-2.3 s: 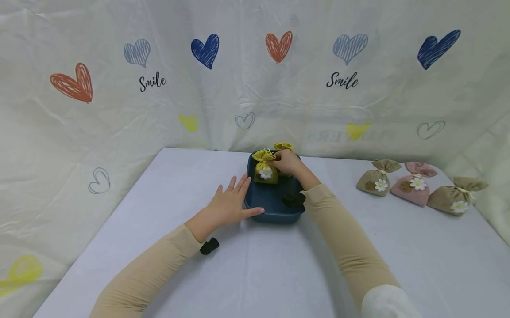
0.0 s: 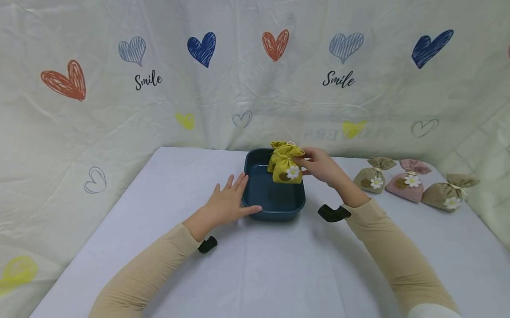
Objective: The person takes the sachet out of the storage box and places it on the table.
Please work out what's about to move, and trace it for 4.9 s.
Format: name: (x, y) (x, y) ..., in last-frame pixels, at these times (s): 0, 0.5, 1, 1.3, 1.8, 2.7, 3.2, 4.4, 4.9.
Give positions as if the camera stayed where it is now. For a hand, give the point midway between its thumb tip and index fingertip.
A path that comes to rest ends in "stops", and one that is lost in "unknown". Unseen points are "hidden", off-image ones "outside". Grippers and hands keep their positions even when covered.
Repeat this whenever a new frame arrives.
yellow sachet with a white flower: (288, 166) (301, 169) (315, 171) (325, 173) (343, 179) (376, 189) (388, 196) (391, 202) (392, 200)
right hand: (299, 157) (313, 160) (329, 160) (338, 163) (353, 169) (389, 179) (402, 185) (407, 194) (410, 197)

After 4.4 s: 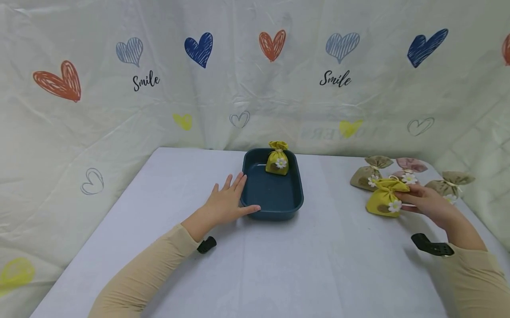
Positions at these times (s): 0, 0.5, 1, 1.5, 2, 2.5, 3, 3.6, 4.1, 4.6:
right hand: (404, 193) (407, 195) (412, 197) (427, 188) (418, 177) (396, 166) (359, 155) (327, 146) (303, 150) (291, 155)

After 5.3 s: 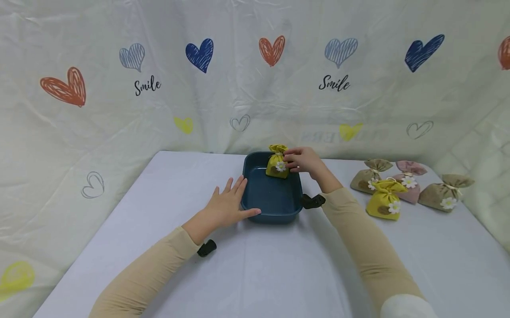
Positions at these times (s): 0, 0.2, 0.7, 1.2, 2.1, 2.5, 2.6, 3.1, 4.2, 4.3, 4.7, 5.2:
yellow sachet with a white flower: (277, 163) (277, 163) (276, 163) (276, 163) (266, 166) stops
right hand: (292, 155) (291, 155) (289, 153) (286, 155) (281, 160) (279, 162) (279, 162) (276, 165) (275, 166) (276, 166) (276, 164) (277, 162)

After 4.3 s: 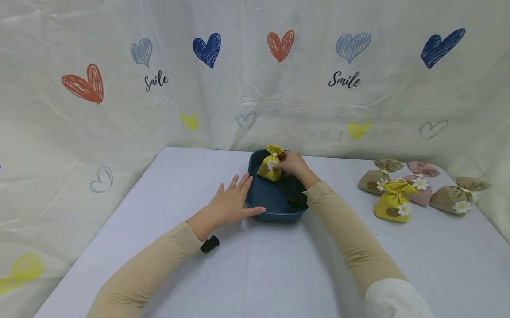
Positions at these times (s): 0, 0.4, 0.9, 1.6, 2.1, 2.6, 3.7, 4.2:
yellow sachet with a white flower: (270, 165) (270, 165) (272, 163) (275, 158) (282, 160) (290, 164) (321, 171) hidden
right hand: (282, 164) (282, 162) (284, 160) (288, 155) (295, 157) (303, 161) (336, 169) unknown

